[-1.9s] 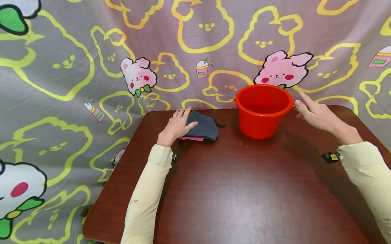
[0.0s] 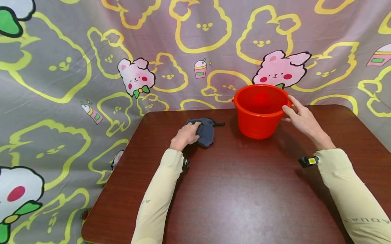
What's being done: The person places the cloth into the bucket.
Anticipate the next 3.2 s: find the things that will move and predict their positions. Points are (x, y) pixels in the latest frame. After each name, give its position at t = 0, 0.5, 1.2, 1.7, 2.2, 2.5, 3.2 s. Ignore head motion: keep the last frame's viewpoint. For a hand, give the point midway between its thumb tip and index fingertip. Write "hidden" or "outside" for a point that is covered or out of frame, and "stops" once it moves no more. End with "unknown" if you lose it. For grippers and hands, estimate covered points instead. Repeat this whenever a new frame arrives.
dark gray-blue cloth: (201, 131) (204, 124) (211, 109) (219, 96) (229, 90) (236, 86) (255, 81)
left hand: (201, 129) (201, 121) (205, 107) (213, 94) (223, 88) (229, 84) (247, 80)

